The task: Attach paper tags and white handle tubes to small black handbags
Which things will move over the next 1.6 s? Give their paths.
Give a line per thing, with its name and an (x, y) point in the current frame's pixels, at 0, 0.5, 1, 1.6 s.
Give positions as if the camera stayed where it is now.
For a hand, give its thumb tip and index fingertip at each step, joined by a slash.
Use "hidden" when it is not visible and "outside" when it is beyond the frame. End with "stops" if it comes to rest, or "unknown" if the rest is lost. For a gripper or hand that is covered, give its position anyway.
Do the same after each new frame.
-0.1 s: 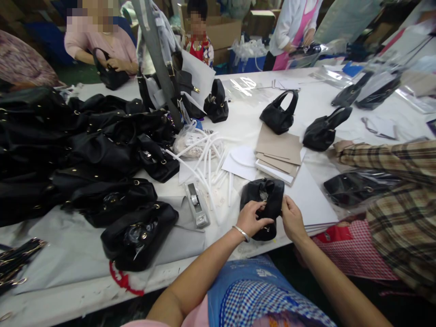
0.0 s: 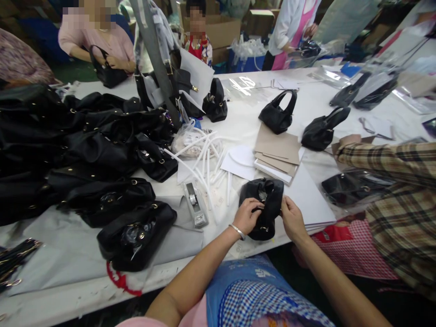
small black handbag: (261, 207) (260, 207) (261, 213) (262, 220)
left hand: (262, 212)/(265, 204) (261, 205)/(266, 204) (266, 212)/(271, 212) (268, 241)/(268, 223)
right hand: (280, 198)/(272, 196) (274, 204)/(268, 197) (274, 220)/(264, 208) (272, 232)/(263, 222)

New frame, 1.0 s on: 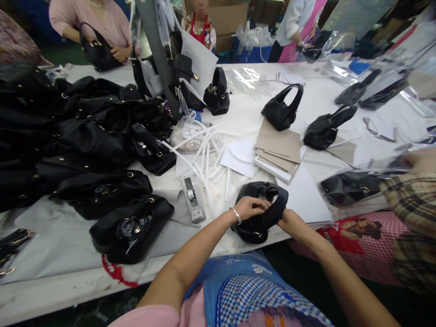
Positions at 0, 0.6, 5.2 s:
small black handbag: (259, 211) (259, 218) (310, 113)
small black handbag: (217, 95) (217, 95) (250, 115)
left hand: (265, 211)/(269, 210) (266, 240)/(266, 222) (237, 159)/(238, 158)
right hand: (272, 218)/(263, 206) (270, 231)/(261, 220) (268, 66)/(267, 82)

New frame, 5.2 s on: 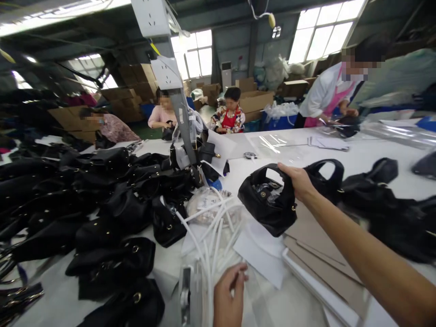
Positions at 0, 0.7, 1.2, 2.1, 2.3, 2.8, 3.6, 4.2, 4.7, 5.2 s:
small black handbag: (267, 202) outside outside stops
left hand: (243, 274)/(246, 267) outside outside outside outside outside outside outside outside outside
right hand: (279, 165)/(281, 176) outside outside outside outside outside outside outside outside outside

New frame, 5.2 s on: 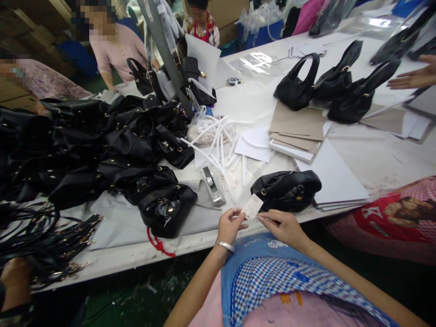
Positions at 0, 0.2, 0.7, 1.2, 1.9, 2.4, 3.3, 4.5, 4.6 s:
white paper tag with string: (253, 207) (253, 207) (255, 203) (247, 212) (255, 197) (259, 193) (259, 193) (261, 208) (266, 210)
left hand: (247, 213)/(244, 212) (247, 212)/(243, 211) (256, 214)/(251, 212) (253, 213)/(254, 208) (261, 198)/(263, 190) (263, 194)/(265, 191) (264, 194)/(262, 196) (261, 204)/(258, 205) (265, 206)/(263, 208)
right hand: (261, 219)/(257, 218) (261, 217)/(258, 217) (260, 215)/(258, 216) (267, 215)/(261, 204) (276, 206)/(273, 206) (277, 199)/(274, 199) (269, 215)/(266, 207) (270, 208)/(267, 202) (272, 208)/(271, 203)

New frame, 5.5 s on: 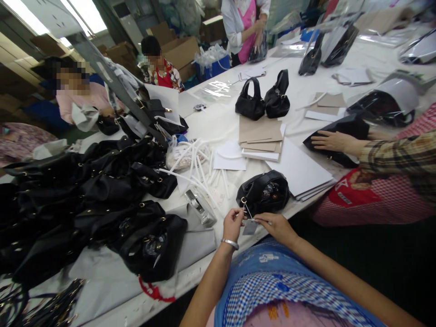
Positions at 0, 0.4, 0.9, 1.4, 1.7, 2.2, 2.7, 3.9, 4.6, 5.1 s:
white paper tag with string: (250, 226) (253, 231) (249, 219) (251, 215) (250, 214) (253, 213) (253, 212) (252, 211) (248, 214) (246, 216)
left hand: (244, 211)/(244, 213) (246, 210)/(247, 211) (247, 209)/(246, 210) (250, 209)/(249, 210) (251, 209)/(251, 210) (252, 209)/(253, 209) (253, 208)/(248, 205) (252, 207)/(247, 204) (253, 213)/(251, 206) (251, 214)/(246, 207)
right hand: (258, 220)/(253, 220) (257, 218)/(251, 215) (255, 216)/(252, 215) (255, 211)/(253, 209) (254, 212)/(254, 210) (260, 208)/(259, 206) (259, 209)/(258, 208) (257, 210)/(256, 209) (254, 208)/(254, 209) (263, 221)/(260, 217)

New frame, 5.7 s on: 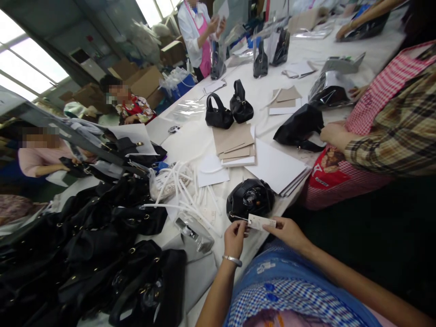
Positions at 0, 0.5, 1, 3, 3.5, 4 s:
small black handbag: (250, 200) (251, 204) (252, 211) (251, 210) stops
white paper tag with string: (261, 223) (254, 200) hidden hidden hidden hidden
left hand: (244, 223)/(245, 224) (248, 209)/(241, 198) (256, 210)/(253, 207) unknown
right hand: (264, 227)/(262, 225) (260, 198)/(255, 197) (260, 199)/(257, 198) (268, 203)/(262, 200) (263, 212)/(255, 203) (261, 211)/(251, 208)

